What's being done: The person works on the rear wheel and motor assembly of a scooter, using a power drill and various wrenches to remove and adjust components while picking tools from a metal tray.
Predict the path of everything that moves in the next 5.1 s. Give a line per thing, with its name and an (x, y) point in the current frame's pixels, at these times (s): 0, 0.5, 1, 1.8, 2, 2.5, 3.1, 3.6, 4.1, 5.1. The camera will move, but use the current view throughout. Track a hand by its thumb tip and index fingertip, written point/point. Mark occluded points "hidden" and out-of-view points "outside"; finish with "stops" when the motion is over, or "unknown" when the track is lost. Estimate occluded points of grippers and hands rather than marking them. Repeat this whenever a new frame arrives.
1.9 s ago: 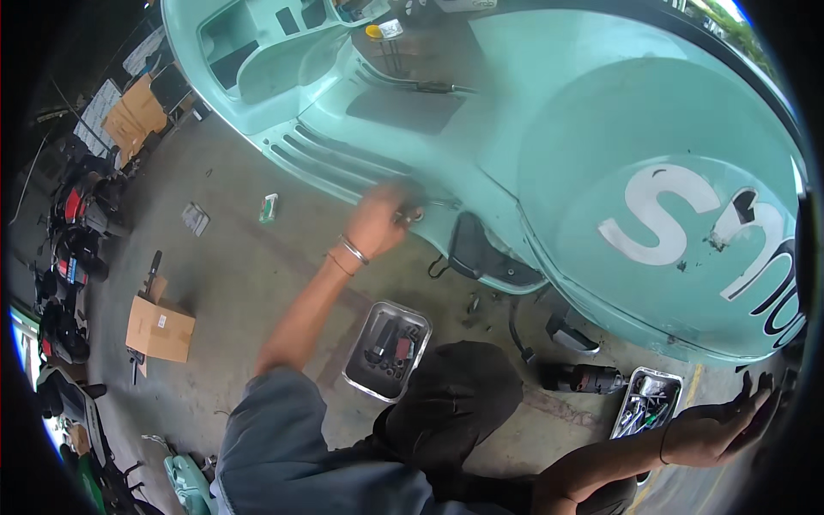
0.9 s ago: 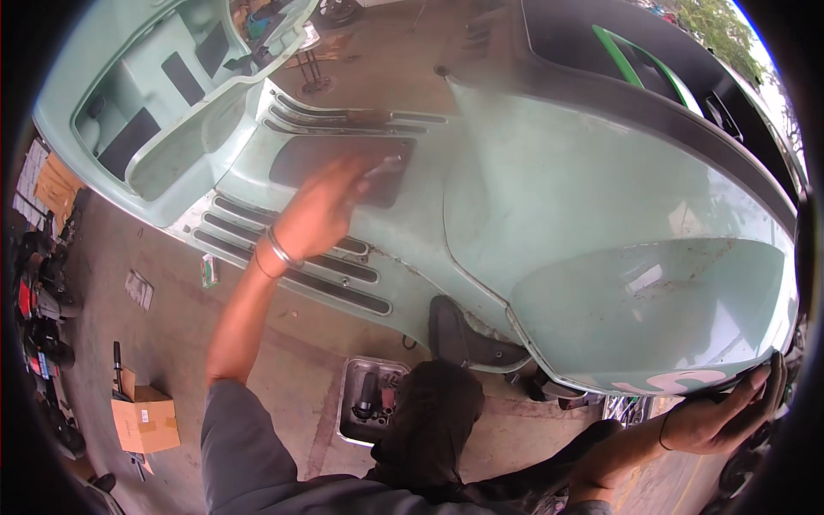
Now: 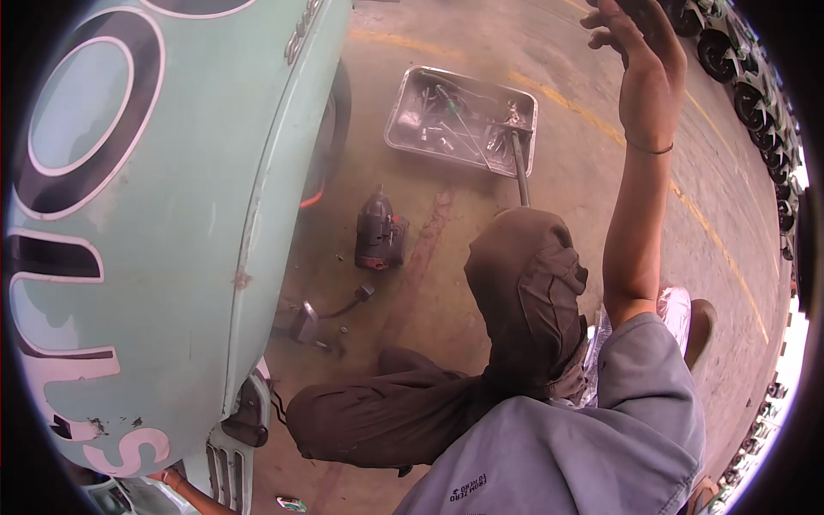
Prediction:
amber-handled flat screwdriver: hidden (298, 444) (404, 218) (492, 82) (438, 52) (315, 131) (319, 144) stops
left hand: (132, 433)/(120, 440) (308, 446)/(277, 441) (435, 235)/(399, 225) (418, 128)/(413, 121) (425, 145)/(416, 135) (344, 252)/(307, 259) (389, 283)/(334, 274) (391, 276)/(340, 278) (395, 279)/(342, 277) (395, 278)/(348, 266)
right hand: outside (415, 249)/(394, 243) (422, 212)/(393, 216) (513, 65)/(505, 74) (460, 30)/(452, 45) (328, 94)/(326, 107) (333, 109)/(332, 120) (332, 117)/(329, 128) stops

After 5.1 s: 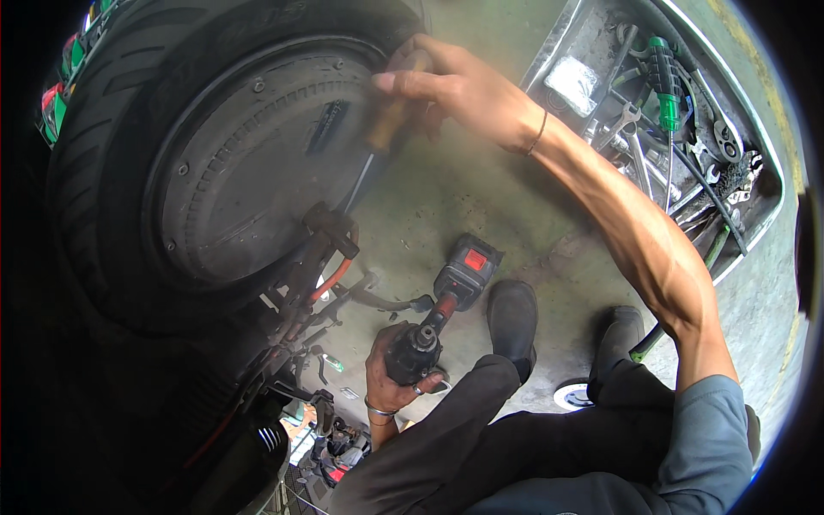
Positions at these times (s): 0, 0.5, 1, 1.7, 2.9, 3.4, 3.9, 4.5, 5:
amber-handled flat screwdriver: (376, 148) (375, 161) (432, 56) (452, 39) hidden hidden hidden hidden hidden
black and red cordless impact wrench: (426, 333) (422, 337) (425, 335) (422, 334) (426, 329) (425, 323) stops
left hand: (445, 378)/(404, 326) (444, 385)/(391, 331) (421, 355)/(398, 318) (413, 346)/(393, 317) (422, 349)/(401, 320) (421, 342)/(398, 316) (420, 342)/(398, 317) unknown
right hand: (379, 83)/(395, 80) (392, 110)/(415, 82) outside outside unknown

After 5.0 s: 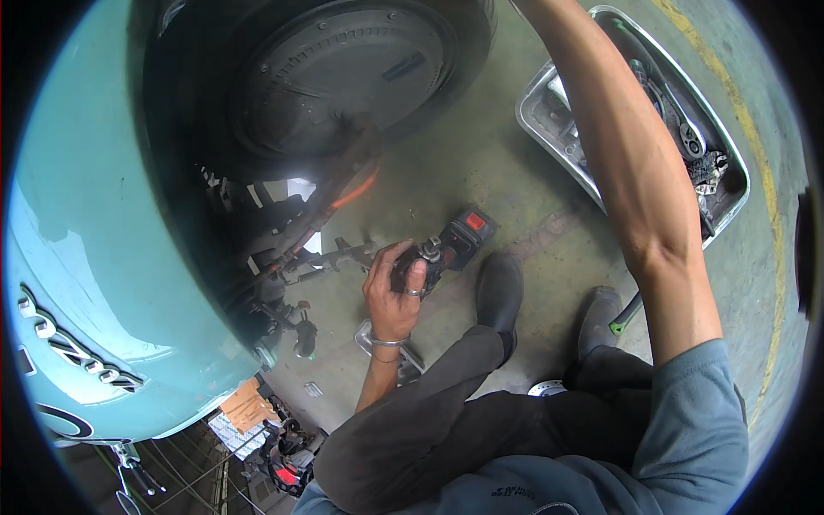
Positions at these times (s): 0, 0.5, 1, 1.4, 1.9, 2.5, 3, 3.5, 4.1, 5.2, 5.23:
amber-handled flat screwdriver: hidden (490, 49) (380, 229) (383, 208) (408, 200) (355, 213) (346, 214) (342, 208) (337, 203) (350, 205) (340, 209)
steel socket extension bar: hidden hidden hidden hidden hidden (656, 152) (609, 130) (536, 178) (500, 208) (493, 185) (487, 178)
left hand: (424, 262)/(408, 243) (415, 263)/(399, 246) (346, 238)/(377, 225) (401, 221)/(381, 197) (425, 214)/(403, 189) (363, 237)/(356, 222) (361, 229)/(335, 226) (355, 217)/(330, 224) (353, 213)/(335, 218) (327, 213)/(325, 229) (326, 216)/(324, 229)
right hand: outside outside (401, 338)/(377, 325) (632, 131)/(630, 118) (623, 167)/(624, 155) (655, 164)/(658, 163) (651, 148)/(638, 143) (566, 196)/(571, 189) (528, 224)/(537, 222) (514, 210)/(520, 216) (513, 206)/(519, 214)

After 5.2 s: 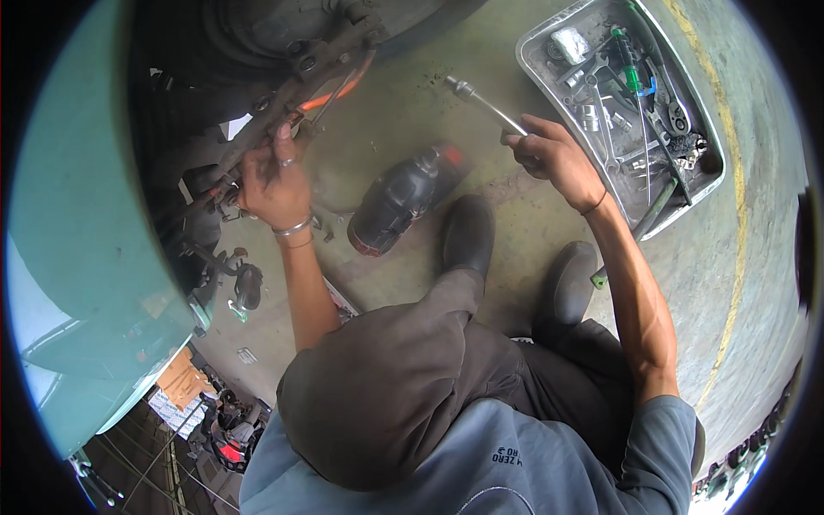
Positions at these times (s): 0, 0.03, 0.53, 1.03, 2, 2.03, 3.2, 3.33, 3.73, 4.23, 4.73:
amber-handled flat screwdriver: (313, 121) (301, 124) (338, 164) (335, 156) (335, 153) (333, 155) outside outside (482, 19) (445, 23) (441, 19)
steel socket extension bar: (493, 111) (489, 102) (542, 88) (487, 90) (466, 106) (464, 107) (483, 101) stops
left hand: (285, 127)/(277, 151) (284, 129)/(277, 150) (348, 169)/(338, 171) (345, 166)/(337, 167) stops
right hand: (512, 141)/(515, 150) (513, 136)/(515, 147) (502, 105)/(501, 100) (442, 121)/(464, 121) (434, 139)/(439, 123) (433, 139)/(437, 123) outside outside (507, 34)/(493, 19) (474, 22)/(460, 24) (458, 10)/(449, 17)

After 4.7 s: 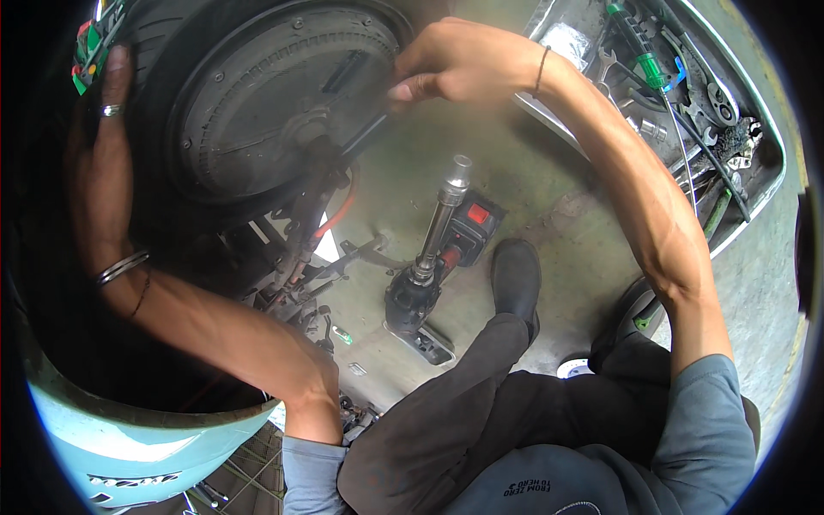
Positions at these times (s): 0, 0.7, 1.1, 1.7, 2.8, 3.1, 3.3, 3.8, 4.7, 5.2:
amber-handled flat screwdriver: (390, 111) (373, 120) (377, 109) (378, 118) hidden hidden hidden hidden hidden (386, 80)
black and red cordless impact wrench: (424, 283) (424, 283) (424, 283) (424, 283) (499, 292) (510, 309) (487, 325) (484, 315) (477, 311) (469, 321)
steel socket extension bar: (442, 219) (442, 219) (442, 219) (444, 222) (399, 198) (381, 201) (363, 226) (370, 219) (369, 205) (362, 214)
left hand: (125, 54)/(103, 71) (122, 54)/(98, 60) (85, 60)/(69, 78) (471, 36)/(422, 24) (485, 21)/outside (480, 27)/outside (480, 23)/outside (490, 20)/outside (489, 21)/outside outside
right hand: (398, 98)/(403, 94) (385, 103)/(395, 85) (377, 65)/(402, 52) (498, 131)/(489, 99) (491, 256)/(496, 229) (499, 280)/(501, 247) (482, 290)/(484, 262) (475, 286)/(476, 263) (463, 282)/(464, 263) (464, 286)/(459, 268)

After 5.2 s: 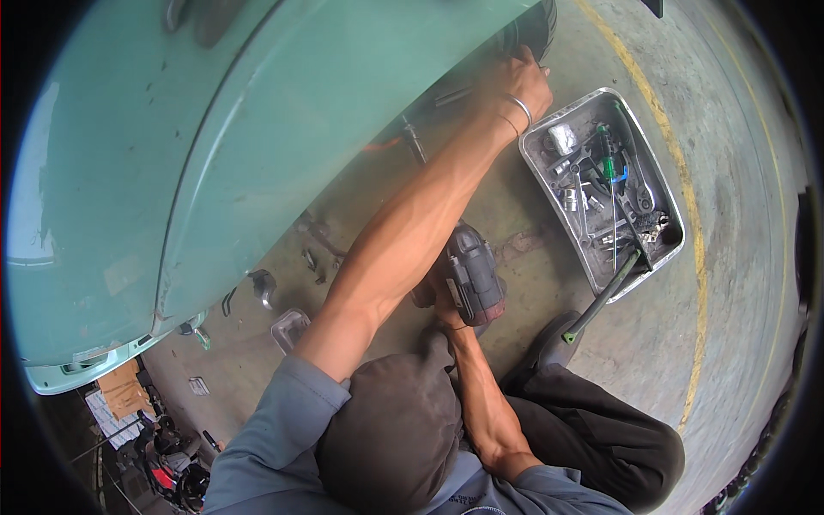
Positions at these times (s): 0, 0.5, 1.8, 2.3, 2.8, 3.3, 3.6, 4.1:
left hand: (544, 76)/(513, 58) (540, 88)/(514, 66) (546, 102)/(522, 76) (534, 93)/(507, 73) (523, 98)/(497, 78) (523, 104)/(497, 80) (523, 104)/(497, 80) (515, 101)/(488, 79)

